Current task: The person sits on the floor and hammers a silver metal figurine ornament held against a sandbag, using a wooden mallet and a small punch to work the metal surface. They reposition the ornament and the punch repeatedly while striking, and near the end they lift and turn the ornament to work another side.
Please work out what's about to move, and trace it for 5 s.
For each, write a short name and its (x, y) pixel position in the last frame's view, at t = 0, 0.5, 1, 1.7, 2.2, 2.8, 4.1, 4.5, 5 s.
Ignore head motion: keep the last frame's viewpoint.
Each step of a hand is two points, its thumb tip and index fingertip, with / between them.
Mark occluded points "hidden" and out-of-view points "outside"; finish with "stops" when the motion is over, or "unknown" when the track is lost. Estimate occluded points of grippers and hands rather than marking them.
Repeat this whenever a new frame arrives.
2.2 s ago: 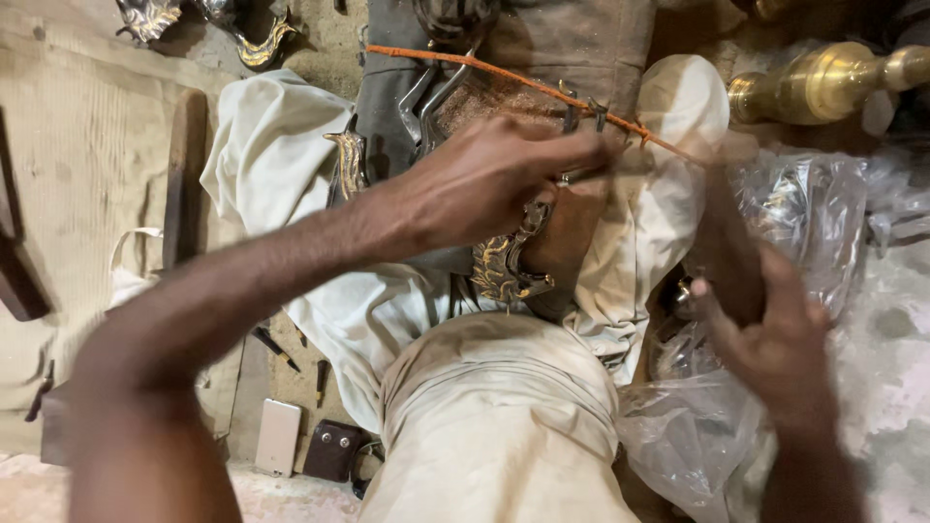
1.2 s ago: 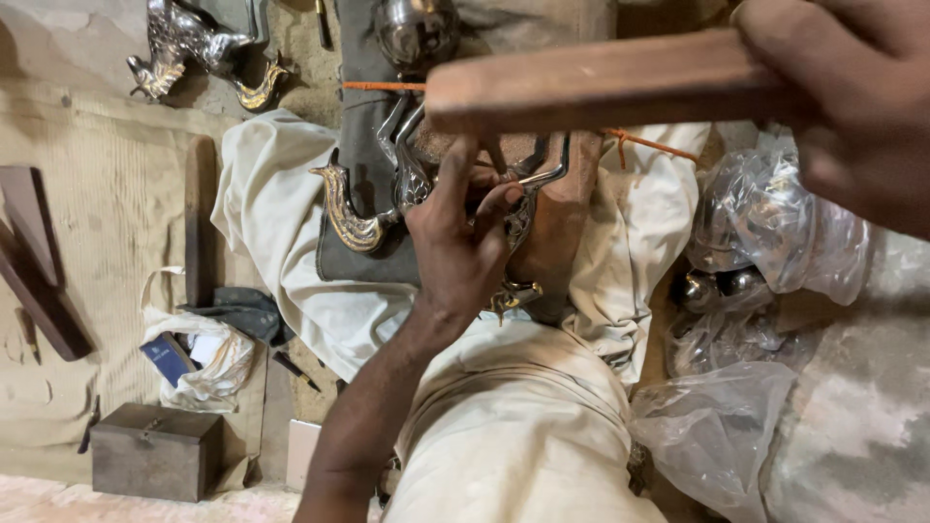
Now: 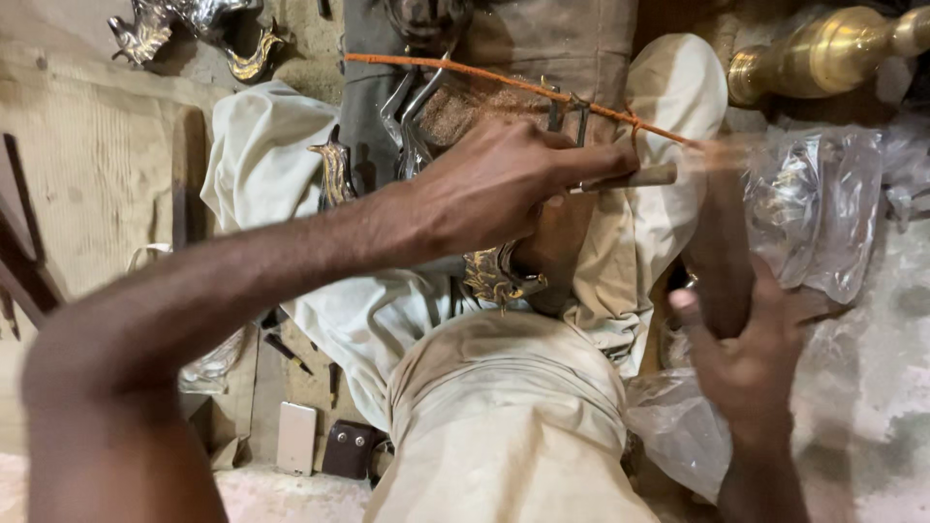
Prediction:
wooden bar mallet: (722, 240) (703, 305) (734, 324) (721, 292) (730, 243) (780, 135) (859, 91) (719, 162) (766, 188)
small metal punch: (628, 179) (614, 235) (618, 220) (609, 229) (619, 199) (519, 101) (573, 139) (600, 149) (631, 160)
left hand: (564, 175)/(631, 159) (542, 210)/(591, 211) (564, 219)/(613, 202) (542, 209)/(595, 203) (546, 192)/(614, 178) (532, 152)/(525, 69) (555, 177)/(572, 105) (526, 188)/(601, 122) (549, 190)/(639, 129)
right hand: (686, 296)/(740, 268) (640, 308)/(721, 283) (650, 284)/(724, 270) (668, 292)/(735, 272) (697, 271)/(774, 239) (751, 227)/(825, 166) (805, 142)/(818, 80) (765, 219)/(811, 138) (714, 260)/(742, 243)

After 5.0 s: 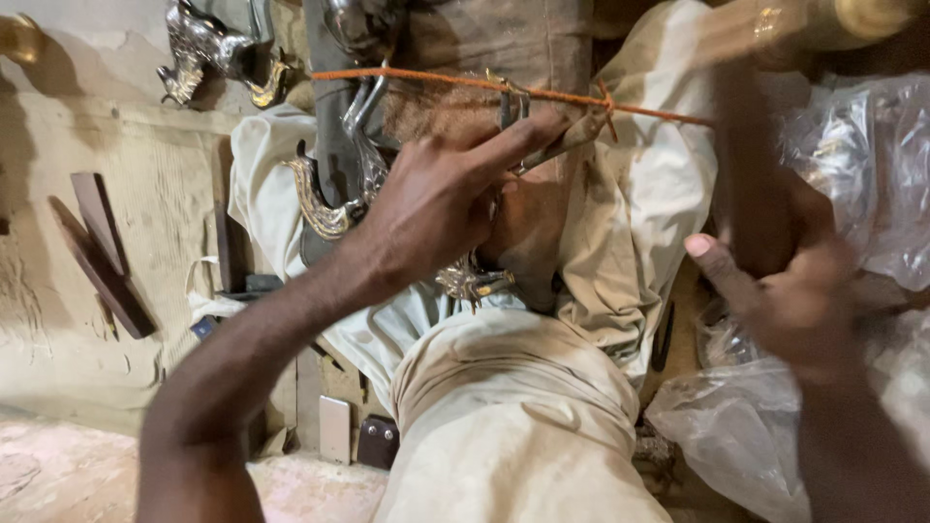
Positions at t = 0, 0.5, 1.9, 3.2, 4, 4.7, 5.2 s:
wooden bar mallet: (748, 160) (666, 250) (705, 190) (690, 192) (653, 167) (648, 184) (598, 130)
small metal punch: (559, 145) (593, 194) (536, 158) (504, 137) (547, 165) (555, 180) (481, 186)
left hand: (485, 183)/(556, 112) (499, 185)/(596, 179) (486, 183)/(543, 125) (500, 184)/(514, 129) (498, 199)/(552, 132) (502, 219)/(563, 156) (479, 215)/(466, 168)
right hand: (693, 245)/(729, 224) (639, 304)/(674, 278) (695, 246)/(744, 215) (670, 273)/(715, 225) (689, 242)/(716, 178) (669, 269)/(687, 226) (684, 208)/(680, 114)

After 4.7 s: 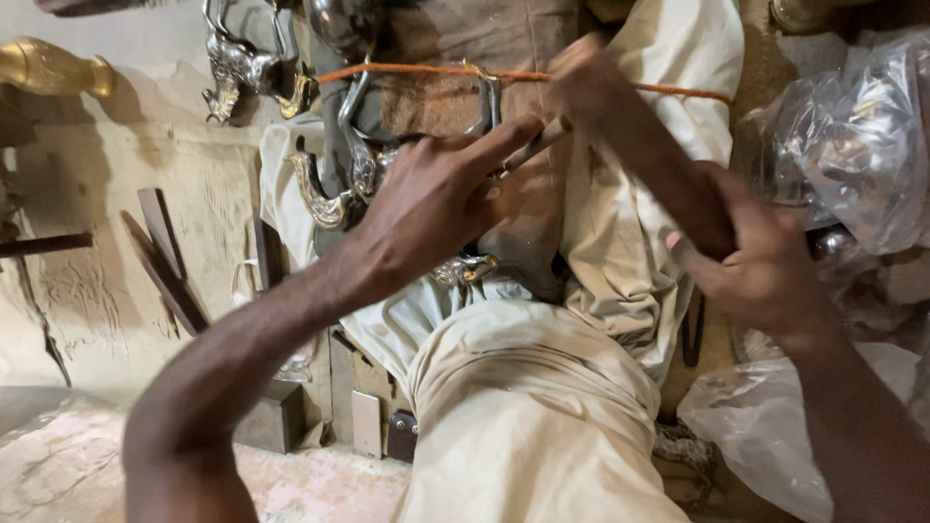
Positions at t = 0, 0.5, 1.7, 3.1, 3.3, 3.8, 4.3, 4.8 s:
wooden bar mallet: (650, 153) (560, 84) (454, 166) (506, 71) (438, 28) (382, 156) (310, 134) (423, 41)
small metal punch: (533, 148) (456, 159) hidden (430, 156) (407, 179) (402, 172) (398, 166) (393, 160)
left hand: (484, 194)/(537, 122) (459, 190)/(436, 140) (448, 221)/(407, 211) (438, 193)/(412, 145) (433, 198)/(398, 165) (420, 201)/(402, 189) (415, 201)/(375, 179) (427, 192)/(371, 143)
right hand: (680, 243)/(695, 195) (664, 162)/(638, 53) (547, 115)/(491, 62) (616, 74)/(616, 24) (580, 87)/(535, 17) (521, 52)/(449, 24) (459, 69)/(398, 7) (586, 85)/(544, 18)

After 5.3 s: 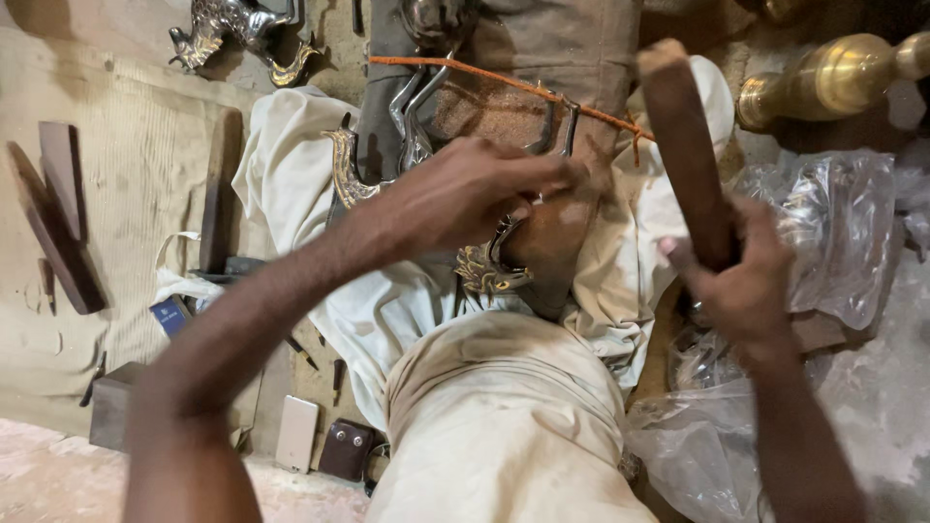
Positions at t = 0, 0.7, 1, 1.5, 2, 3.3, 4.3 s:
wooden bar mallet: (690, 163) (797, 254) (660, 200) (581, 124) (473, 119) (668, 225) (631, 93)
small metal punch: (559, 185) (596, 229) hidden hidden hidden (578, 205) hidden
left hand: (530, 197)/(590, 175) (527, 225)/(608, 208) (523, 219)/(571, 189) (491, 202)/(470, 165) (481, 193)/(436, 163) (510, 214)/(588, 175) (507, 182)/(513, 153)
right hand: (665, 242)/(715, 209) (678, 241)/(697, 240) (687, 223)/(723, 183) (709, 153)/(687, 74) (632, 100)/(594, 22) (669, 258)/(714, 222) (764, 127)/(772, 27)

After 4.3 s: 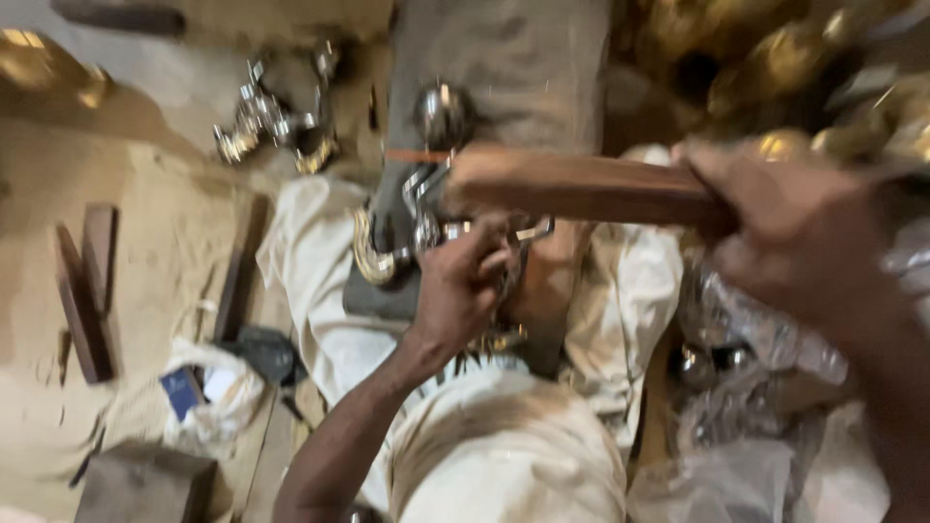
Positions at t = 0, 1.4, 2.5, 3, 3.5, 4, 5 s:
wooden bar mallet: (596, 189) (674, 274) (693, 236) (647, 181) (636, 109) (517, 102) (593, 105)
small metal punch: hidden (474, 200) (543, 219) (542, 200) (506, 190) (452, 196) (498, 187)
left hand: (503, 256)/(507, 233) (488, 249)/(476, 176) (517, 238)/(560, 208) (505, 224)/(543, 183) (489, 229)/(503, 171) (486, 222)/(452, 193) (478, 243)/(493, 168)
right hand: (698, 214)/(689, 147) (631, 300)/(649, 283) (698, 281)/(739, 250) (687, 222)/(691, 173) (665, 176)/(665, 119) (628, 121)/(593, 53) (664, 168)/(649, 96)

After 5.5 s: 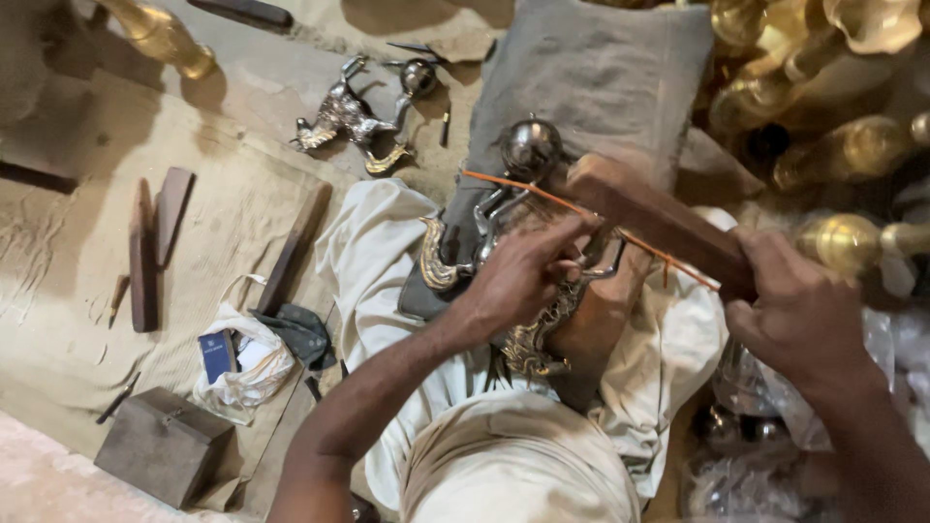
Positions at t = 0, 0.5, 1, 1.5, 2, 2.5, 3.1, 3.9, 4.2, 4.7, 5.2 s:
wooden bar mallet: (666, 225) (732, 248) (702, 276) (661, 203) (641, 194) (668, 204) (698, 247) (754, 272) (754, 266) (826, 215) (662, 213)
small metal punch: (593, 244) (605, 240) hidden hidden hidden (578, 242) (616, 251) (618, 227) (641, 256) (632, 252) hidden
left hand: (557, 267)/(594, 223) (586, 265)/(617, 213) (584, 278)/(628, 251) (568, 258)/(556, 231) (564, 264)/(543, 241) (561, 273)/(579, 235) (580, 268)/(623, 231) (590, 269)/(627, 222) (598, 275)/(648, 240) (595, 275)/(626, 241) (572, 265)/(547, 235)
right hand: (743, 294)/(745, 236) (720, 313)/(763, 271) (743, 294)/(773, 279) (770, 243)/(755, 186) (723, 201)/(711, 157) (767, 239)/(756, 176) (737, 293)/(767, 258) (716, 327)/(758, 315) (753, 317)/(788, 289) (756, 278)/(792, 256) (782, 206)/(760, 171)

